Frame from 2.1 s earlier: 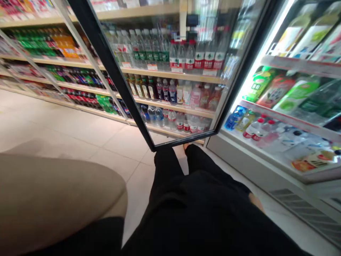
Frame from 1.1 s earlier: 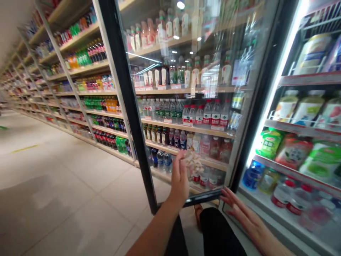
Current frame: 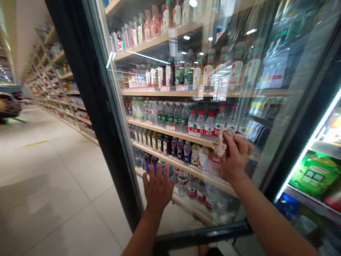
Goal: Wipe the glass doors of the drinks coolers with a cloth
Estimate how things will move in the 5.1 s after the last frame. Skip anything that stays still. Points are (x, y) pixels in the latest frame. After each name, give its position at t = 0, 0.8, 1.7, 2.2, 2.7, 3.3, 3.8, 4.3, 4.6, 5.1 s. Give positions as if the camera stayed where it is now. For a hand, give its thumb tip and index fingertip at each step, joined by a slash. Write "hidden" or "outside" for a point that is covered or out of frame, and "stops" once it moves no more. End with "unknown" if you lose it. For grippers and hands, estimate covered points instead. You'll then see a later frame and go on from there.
beige patterned cloth: (225, 144) (207, 150) (231, 144) (208, 152) (209, 125) (215, 125) (203, 142) (243, 148) (239, 150) (250, 130)
left hand: (169, 177)/(168, 167) (170, 176)/(168, 168) (170, 175)/(168, 168) (166, 175)/(166, 168) (166, 153)/(168, 141) (163, 143)/(162, 128) (168, 145)/(165, 129) stops
right hand: (218, 153)/(215, 142) (206, 154)/(200, 145) (226, 155)/(229, 142) (216, 148)/(214, 135) (220, 130)/(209, 116) (222, 126)/(213, 112) (207, 144)/(200, 133) (243, 155)/(246, 142) (243, 153)/(246, 139) (244, 140)/(247, 124)

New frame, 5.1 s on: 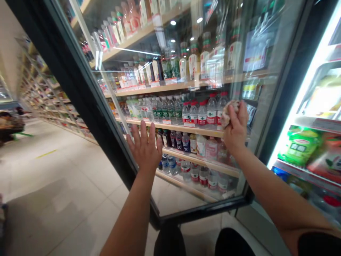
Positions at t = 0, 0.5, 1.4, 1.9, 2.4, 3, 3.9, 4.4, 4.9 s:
beige patterned cloth: (231, 114) (173, 144) (152, 156) (152, 150) (161, 148) (159, 134) (169, 136) (160, 140) (156, 140)
left hand: (160, 139)/(153, 124) (187, 169)/(185, 146) (166, 149)/(162, 142) (165, 146)/(160, 134) (180, 147)/(176, 136) (180, 137)/(177, 122) (186, 143)/(188, 131) (179, 146)/(179, 133) (176, 145)/(175, 132)
right hand: (227, 124)/(226, 109) (179, 151)/(174, 134) (209, 142)/(212, 129) stops

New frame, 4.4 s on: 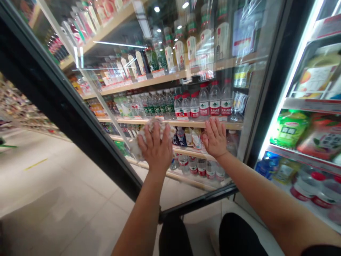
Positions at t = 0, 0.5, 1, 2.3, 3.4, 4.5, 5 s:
beige patterned cloth: (151, 137) (146, 138) (145, 130) (154, 122) (165, 149) (154, 157) (157, 141)
left hand: (171, 142)/(170, 128) (169, 141)/(166, 127) (169, 135)/(164, 120) (176, 129)/(175, 112) (176, 150)/(177, 139) (169, 158)/(168, 147) (175, 145)/(173, 133)
right hand: (205, 136)/(206, 122) (205, 136)/(205, 122) (205, 136)/(206, 122) (210, 122)/(214, 104) stops

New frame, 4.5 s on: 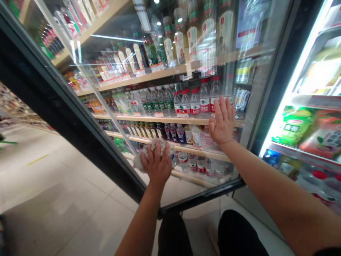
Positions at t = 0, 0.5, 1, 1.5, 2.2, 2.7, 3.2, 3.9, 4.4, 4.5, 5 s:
beige patterned cloth: (152, 154) (155, 137) (162, 139) (181, 129) (181, 130) (183, 132) (194, 116) (200, 136) (207, 132) (207, 126) (245, 119)
left hand: (168, 154)/(167, 144) (174, 142)/(172, 129) (186, 138)/(184, 124) (194, 134)/(198, 120) (194, 135)/(199, 120) (184, 136)/(174, 117) (153, 154)/(142, 141) (154, 140)/(144, 126) stops
right hand: (212, 118)/(214, 101) (212, 119)/(214, 100) (177, 148)/(165, 137) outside outside (171, 160)/(159, 143) (178, 130)/(174, 115) (192, 144)/(182, 135) (195, 140)/(192, 128) (191, 140)/(189, 126) (231, 116)/(246, 104)

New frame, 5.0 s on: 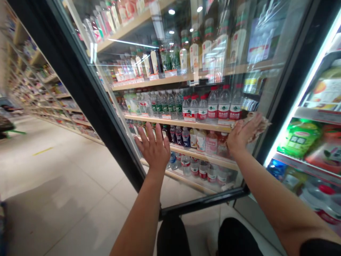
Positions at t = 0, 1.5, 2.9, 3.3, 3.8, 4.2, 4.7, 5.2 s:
beige patterned cloth: (253, 127) (203, 125) (209, 135) (199, 133) (197, 125) (200, 124) (212, 105) (195, 125)
right hand: (239, 123)/(255, 113) (194, 134)/(184, 125) (206, 137)/(193, 133) (193, 135)/(181, 129) (189, 131)/(176, 123) (194, 130)/(180, 121) (206, 113)/(198, 98) (190, 125)/(174, 119)

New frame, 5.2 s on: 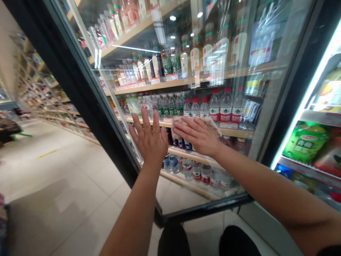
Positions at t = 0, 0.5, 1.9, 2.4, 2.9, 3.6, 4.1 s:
beige patterned cloth: (196, 129) (220, 125) (264, 107) (265, 82) (237, 93) (207, 145) (210, 154)
right hand: (192, 130)/(175, 123) (215, 126)/(203, 119) (257, 118)/(265, 101) (255, 92)/(257, 71) (230, 103)/(226, 84) (199, 148)/(184, 147) (203, 158)/(189, 157)

